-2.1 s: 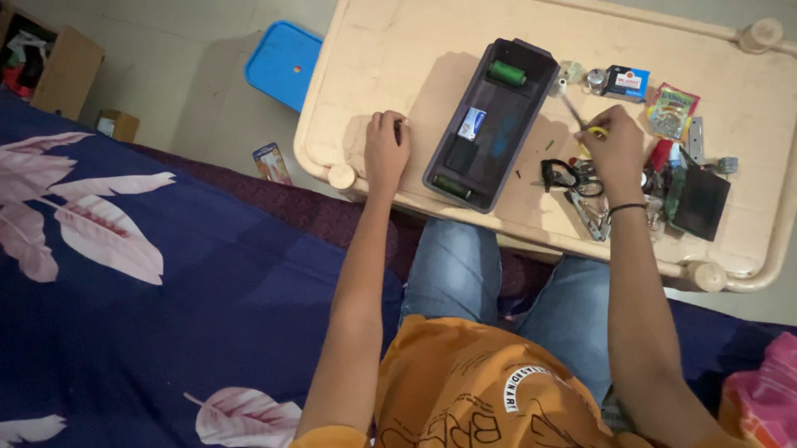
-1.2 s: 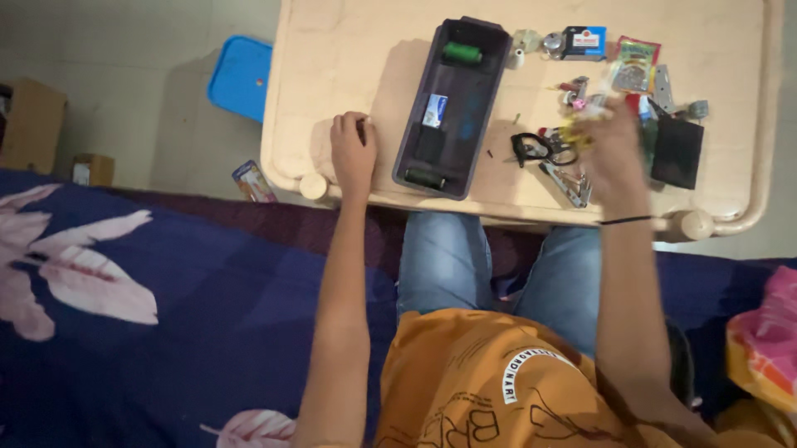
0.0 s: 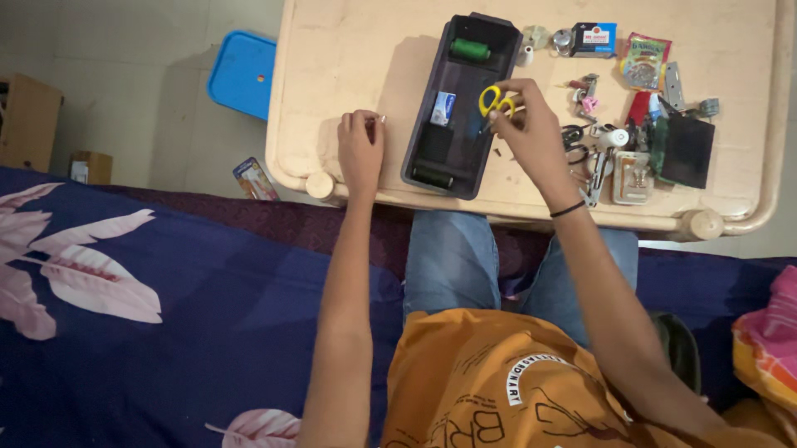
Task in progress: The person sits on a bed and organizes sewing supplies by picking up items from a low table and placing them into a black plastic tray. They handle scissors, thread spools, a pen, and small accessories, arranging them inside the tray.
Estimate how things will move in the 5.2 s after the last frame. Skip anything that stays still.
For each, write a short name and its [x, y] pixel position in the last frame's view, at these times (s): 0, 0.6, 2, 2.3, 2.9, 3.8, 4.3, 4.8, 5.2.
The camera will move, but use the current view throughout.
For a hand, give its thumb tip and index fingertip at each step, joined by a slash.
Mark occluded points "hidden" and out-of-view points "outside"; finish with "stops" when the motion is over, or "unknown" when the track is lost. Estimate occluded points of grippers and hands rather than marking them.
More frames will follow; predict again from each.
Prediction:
yellow-handled scissors: [493, 108] [477, 113] [469, 110] [461, 117] [468, 124] [465, 130] [469, 133] [469, 127] [463, 144]
right hand: [493, 116]/[501, 89] [484, 107]/[476, 86] [475, 89]/[469, 75] [462, 95]/[454, 85] [472, 97]/[464, 94] [468, 103]/[464, 96] [484, 106]/[476, 97] [476, 146]/[472, 120] [464, 156]/[469, 143]

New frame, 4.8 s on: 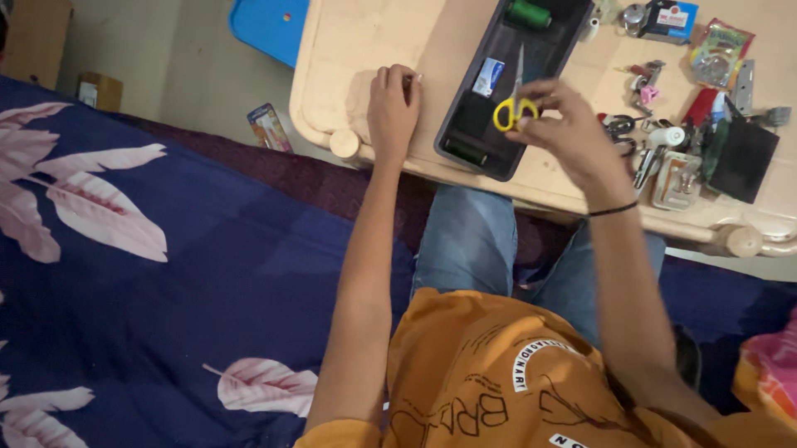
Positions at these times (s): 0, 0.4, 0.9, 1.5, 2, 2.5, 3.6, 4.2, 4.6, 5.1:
yellow-handled scissors: [516, 100] [503, 118] [486, 114] [473, 112] [475, 111] [478, 108] stops
right hand: [522, 121]/[521, 91] [503, 131]/[511, 117] [491, 138]/[498, 126] [477, 137]/[486, 123] [472, 137]/[480, 93] [468, 132]/[482, 98] [472, 135]/[481, 90] [551, 109]/[565, 79] [552, 102]/[572, 75] [574, 91]/[581, 82]

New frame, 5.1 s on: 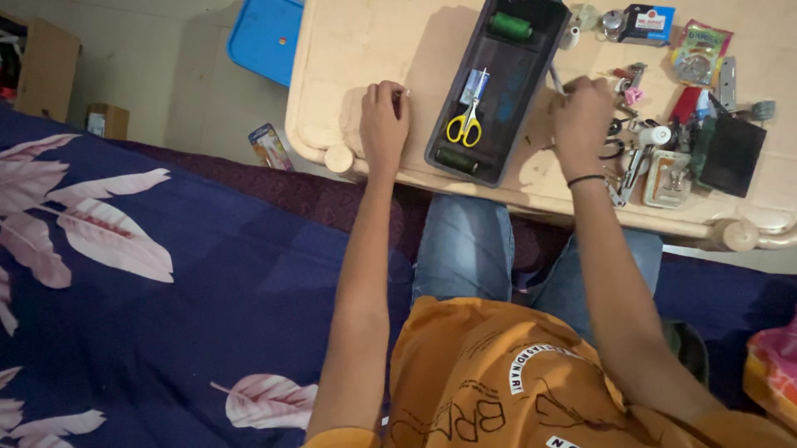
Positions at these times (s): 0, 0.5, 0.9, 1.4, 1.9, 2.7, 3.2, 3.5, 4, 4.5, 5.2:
white pen: [559, 87] [531, 97] [523, 81] [504, 100] [503, 126] [510, 114] stops
small pink plastic piece: [631, 96] [631, 96] [631, 96] [631, 96] [631, 96] [631, 96] hidden hidden hidden hidden [647, 89]
right hand: [561, 98]/[568, 89] [537, 104]/[536, 93] [512, 110]/[522, 68] [500, 121]/[506, 102] [504, 127]/[505, 115] [522, 87]/[524, 76] [572, 108]/[569, 96] [575, 95]/[581, 90] [594, 76]/[595, 71] [580, 85]/[577, 82] [630, 97]/[649, 72]

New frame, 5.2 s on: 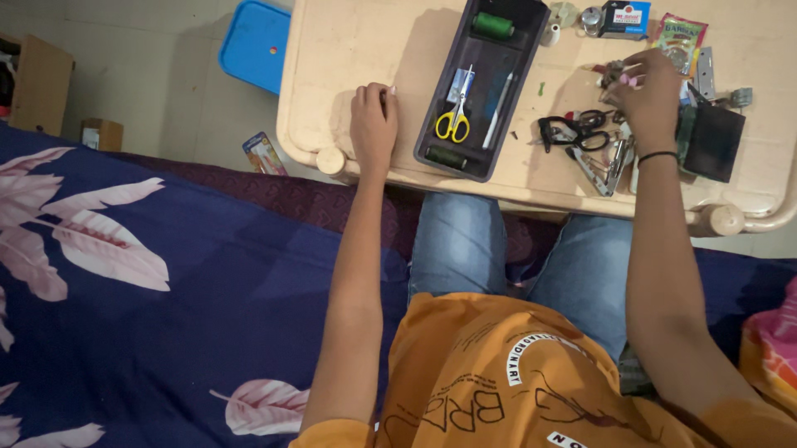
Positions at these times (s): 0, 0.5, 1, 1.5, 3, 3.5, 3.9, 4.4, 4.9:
small pink plastic piece: [630, 81] [588, 65] [567, 86] stops
roll of clear tape: [564, 15] [564, 15] [564, 15] [564, 15] [513, 55] [497, 28] [484, 52] [475, 53] [486, 54]
right hand: [614, 90]/[631, 64] [592, 70]/[593, 55] [574, 51]/[583, 26] [547, 56]/[550, 43] [510, 56]/[514, 33] [493, 50]/[499, 21] [494, 61]/[484, 43] [488, 57]/[488, 30] [501, 48]/[493, 32]

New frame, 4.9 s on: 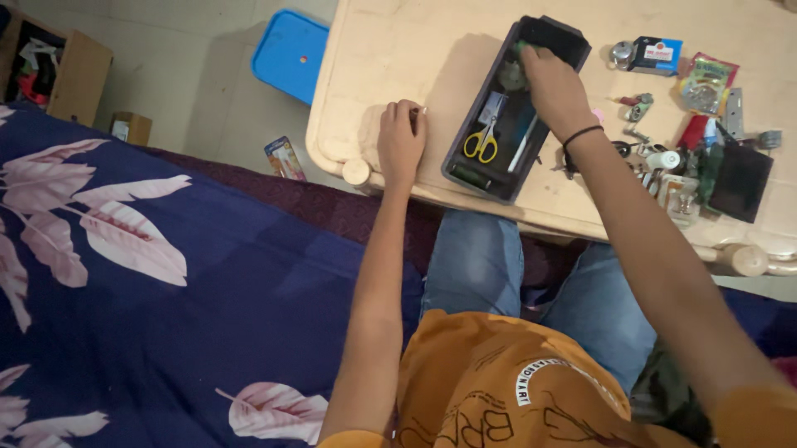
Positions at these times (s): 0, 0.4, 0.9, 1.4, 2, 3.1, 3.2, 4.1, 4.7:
small metal ring piece: [645, 100] [647, 104] [649, 109] [621, 112] [611, 101] [531, 71] [527, 74] stops
right hand: [533, 74]/[527, 58] [628, 86]/[634, 75] [640, 116]/[649, 106] [626, 111]/[628, 108] [612, 101]/[614, 93] [528, 84]/[532, 71] [529, 87]/[533, 74] [532, 86]/[536, 66] [543, 80]/[546, 60]

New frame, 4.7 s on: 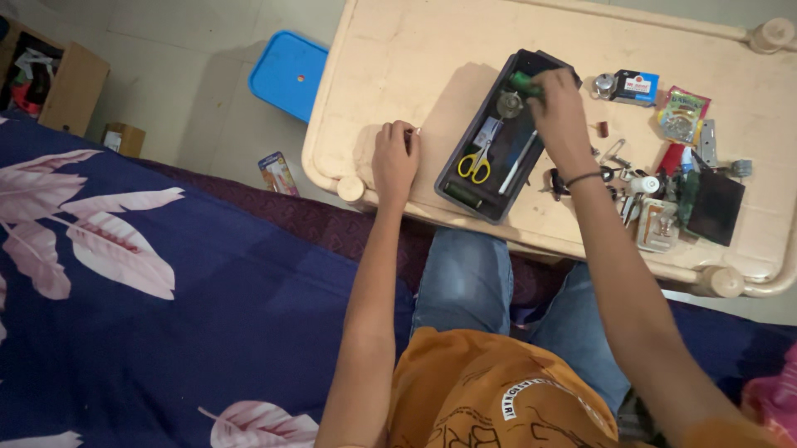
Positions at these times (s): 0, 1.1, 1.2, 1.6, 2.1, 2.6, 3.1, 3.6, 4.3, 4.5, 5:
small pink plastic piece: hidden [588, 133] [587, 123] [540, 106] [481, 160] [461, 174] [462, 176] [463, 178] [562, 136] [608, 137] [581, 141]
right hand: [531, 102]/[534, 84] [580, 135]/[593, 126] [582, 124]/[596, 119] [541, 111]/[546, 96] [483, 163]/[490, 150] [461, 176]/[470, 170] [465, 180]/[469, 169] [469, 182]/[470, 173] [568, 150]/[573, 136] [609, 146]/[621, 136] [581, 144]/[593, 132]

